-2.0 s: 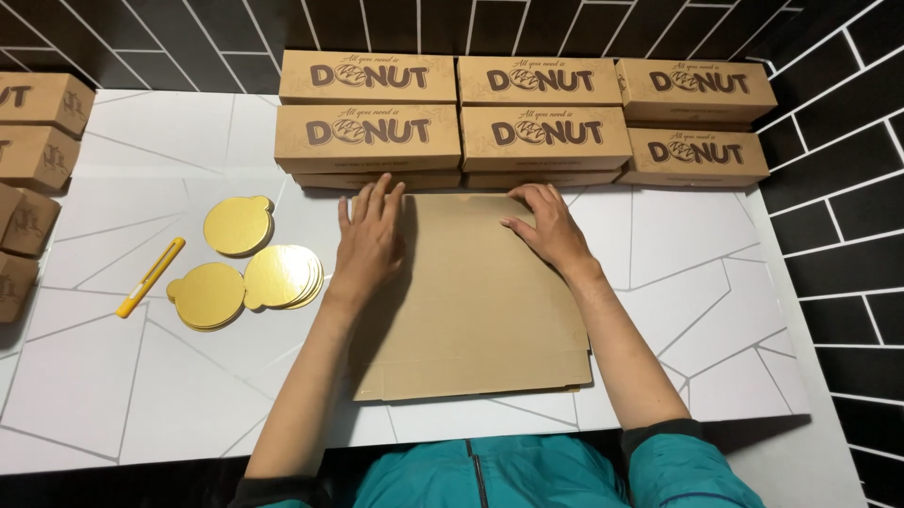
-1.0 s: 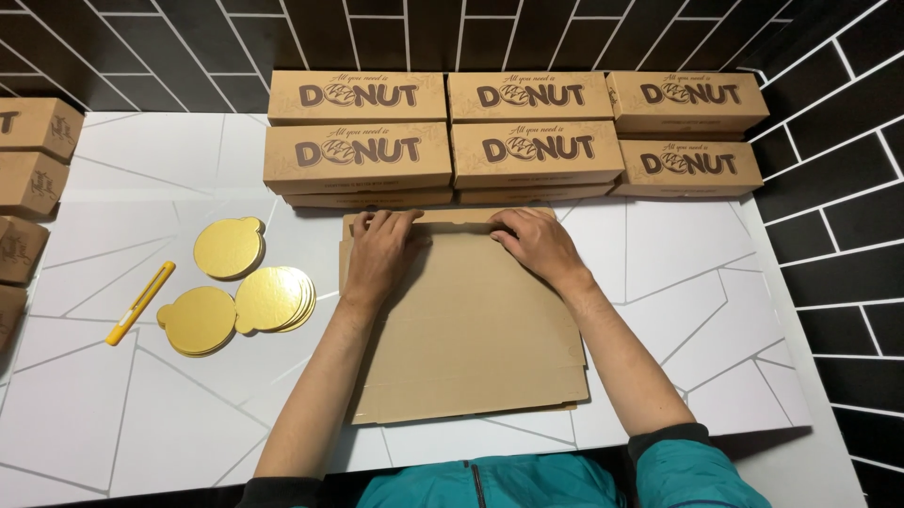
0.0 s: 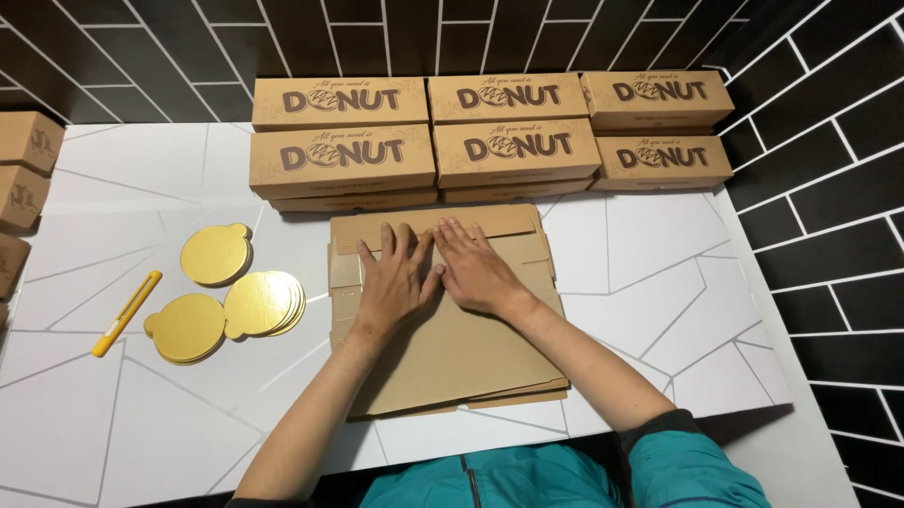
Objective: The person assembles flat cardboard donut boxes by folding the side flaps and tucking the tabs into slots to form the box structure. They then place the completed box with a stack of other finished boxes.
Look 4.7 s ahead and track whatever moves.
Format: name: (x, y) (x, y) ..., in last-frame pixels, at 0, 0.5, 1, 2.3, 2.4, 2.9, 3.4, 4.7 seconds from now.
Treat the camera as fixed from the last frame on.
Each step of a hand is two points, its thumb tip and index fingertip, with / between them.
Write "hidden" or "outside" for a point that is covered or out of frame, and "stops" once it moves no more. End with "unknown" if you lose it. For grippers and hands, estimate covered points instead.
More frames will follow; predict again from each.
left hand: (441, 270)/(429, 236) (405, 267)/(400, 233) (396, 267)/(356, 233) (378, 265)/(374, 239) (372, 259)/(372, 241) (372, 264)/(376, 259) (425, 345)/(395, 308) (409, 313)/(412, 268)
right hand: (442, 273)/(432, 234) (467, 264)/(466, 227) (500, 257)/(512, 222) (532, 252)/(556, 180) (526, 274)/(554, 193) (524, 262)/(527, 249) (529, 283)/(521, 256) (450, 304)/(454, 268)

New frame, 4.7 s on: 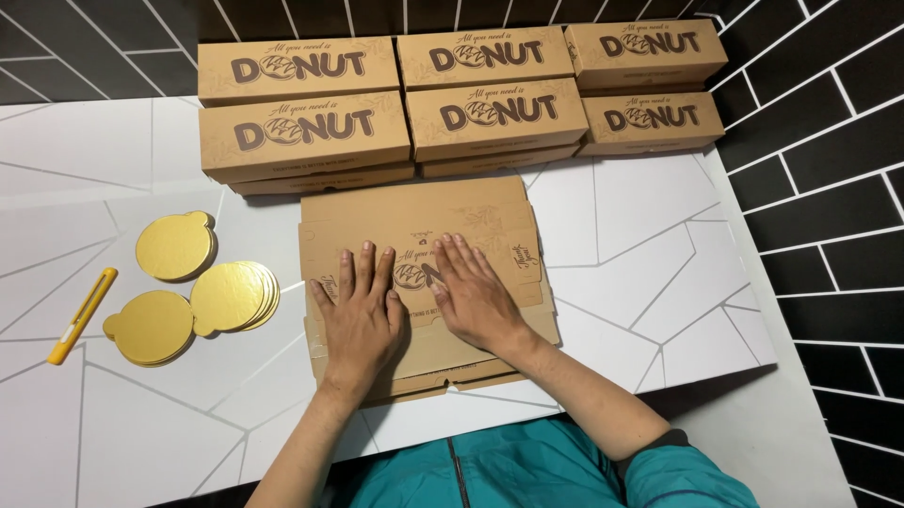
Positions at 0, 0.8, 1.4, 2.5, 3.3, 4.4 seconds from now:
flat brown cardboard donut box blank: (428, 294) (429, 292) (429, 292) (430, 275) (421, 277) (418, 263)
left hand: (390, 297)/(390, 250) (384, 308)/(320, 255) (363, 304)/(326, 246) (341, 271)/(329, 239) (424, 376)/(419, 339) (414, 345)/(421, 319)
right hand: (432, 286)/(435, 247) (490, 308)/(515, 238) (515, 282)/(525, 219) (512, 231)/(547, 184) (473, 362)/(462, 333) (463, 310)/(454, 301)

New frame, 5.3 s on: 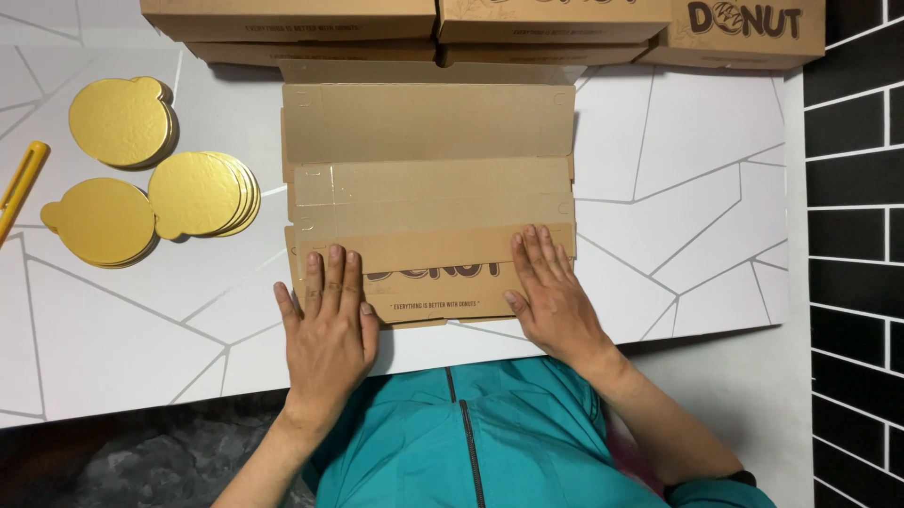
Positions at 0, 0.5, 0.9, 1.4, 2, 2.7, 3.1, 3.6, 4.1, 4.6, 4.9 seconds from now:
flat brown cardboard donut box blank: (431, 181) (431, 178) (432, 179) (435, 186) (436, 186) (433, 182) (436, 172) (433, 164) stops
left hand: (365, 306)/(356, 253) (374, 278)/(344, 242) (383, 287)/(377, 251) (337, 293)/(347, 266) (342, 279)/(336, 256) (312, 266)/(333, 227) (331, 220)/(331, 211) (335, 190)/(300, 182) (351, 213)/(353, 175) (412, 254)/(419, 201) (403, 254)/(419, 198)
right hand: (504, 292)/(513, 239) (532, 271)/(541, 226) (527, 269)/(532, 249) (534, 282)/(540, 267) (541, 281)/(539, 224) (558, 237)/(559, 217) (552, 214)/(557, 211) (548, 175)/(566, 174) (518, 192)/(498, 171) (421, 261)/(406, 208) (416, 258)/(421, 199)

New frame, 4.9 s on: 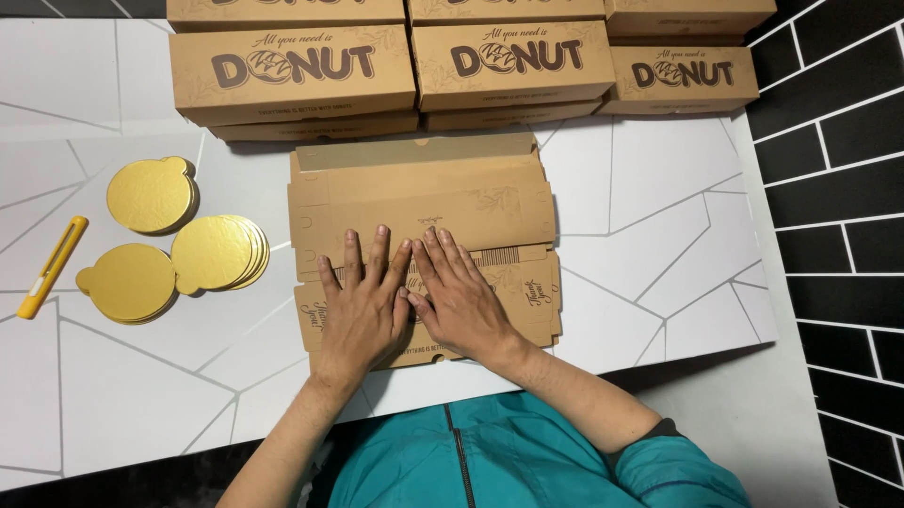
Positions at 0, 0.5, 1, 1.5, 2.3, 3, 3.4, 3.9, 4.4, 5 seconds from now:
flat brown cardboard donut box blank: (421, 207) (420, 207) (418, 207) (424, 206) (431, 245) stops
left hand: (400, 294)/(411, 243) (353, 296)/(349, 247) (356, 294)/(329, 246) (350, 246)/(271, 187) (296, 309)/(330, 317) (397, 254)/(371, 239) (398, 273)/(390, 218) (488, 194)/(485, 156) (489, 199)/(493, 152) (494, 200)/(493, 149)
right hand: (411, 297)/(413, 243) (480, 279)/(498, 235) (498, 275)/(520, 233) (502, 220)/(548, 154) (599, 260)/(541, 268) (524, 232)/(539, 182) (524, 174)/(536, 153) (523, 153)/(529, 158) (506, 177)/(504, 137) (503, 180)/(504, 143)

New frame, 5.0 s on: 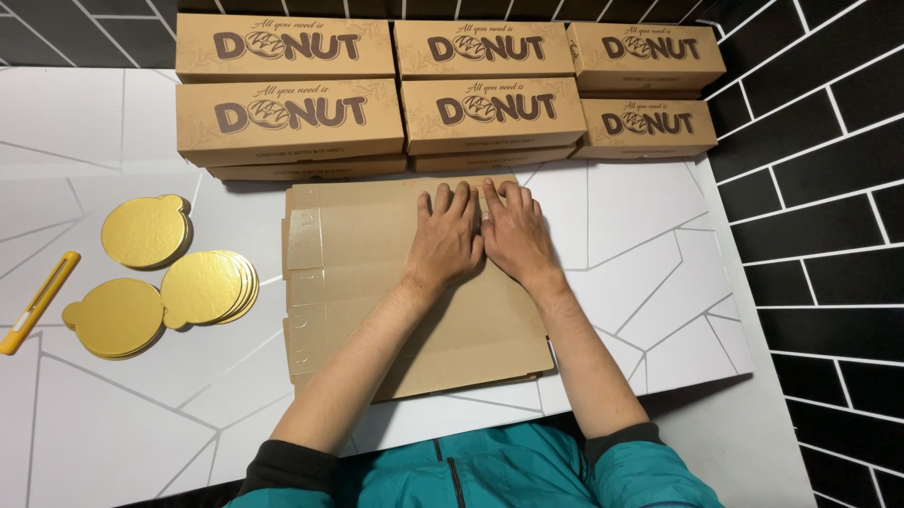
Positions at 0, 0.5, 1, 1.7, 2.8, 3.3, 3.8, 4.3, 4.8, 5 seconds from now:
left hand: (477, 238)/(475, 190) (473, 243)/(473, 193) (473, 243)/(474, 213) (481, 239)/(478, 209) (472, 261)/(480, 224) (507, 291)/(489, 236) (487, 297)/(482, 256) (486, 295)/(484, 262) (486, 297)/(478, 256) (484, 295)/(479, 268)
right hand: (485, 219)/(485, 185) (501, 232)/(523, 201) (515, 232)/(518, 199) (496, 231)/(495, 203) (526, 282)/(536, 258) (528, 285)/(539, 253) (492, 304)/(483, 275) (499, 289)/(498, 258) (518, 312)/(517, 283) (543, 315)/(549, 281)

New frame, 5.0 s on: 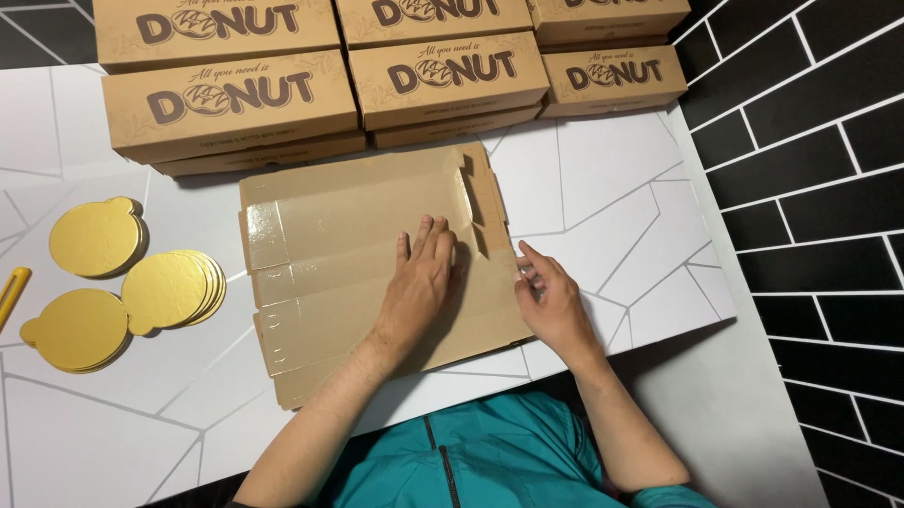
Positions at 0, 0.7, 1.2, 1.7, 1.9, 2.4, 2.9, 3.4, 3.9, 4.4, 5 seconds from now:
left hand: (458, 268)/(451, 240) (484, 296)/(472, 244) (480, 292)/(470, 242) (478, 290)/(469, 239) (478, 292)/(460, 238) (460, 284)/(458, 242) (457, 282)/(470, 256) (456, 282)/(468, 255) (457, 312)/(457, 244) (489, 294)/(456, 247) (484, 314)/(457, 252)
right hand: (519, 281)/(522, 246) (526, 289)/(525, 252) (527, 289)/(524, 250) (519, 284)/(510, 249) (501, 287)/(491, 260) (469, 309)/(462, 280) (487, 291)/(474, 256) (498, 339)/(483, 312) (528, 320)/(521, 276) (533, 330)/(524, 285) (504, 331)/(499, 285)

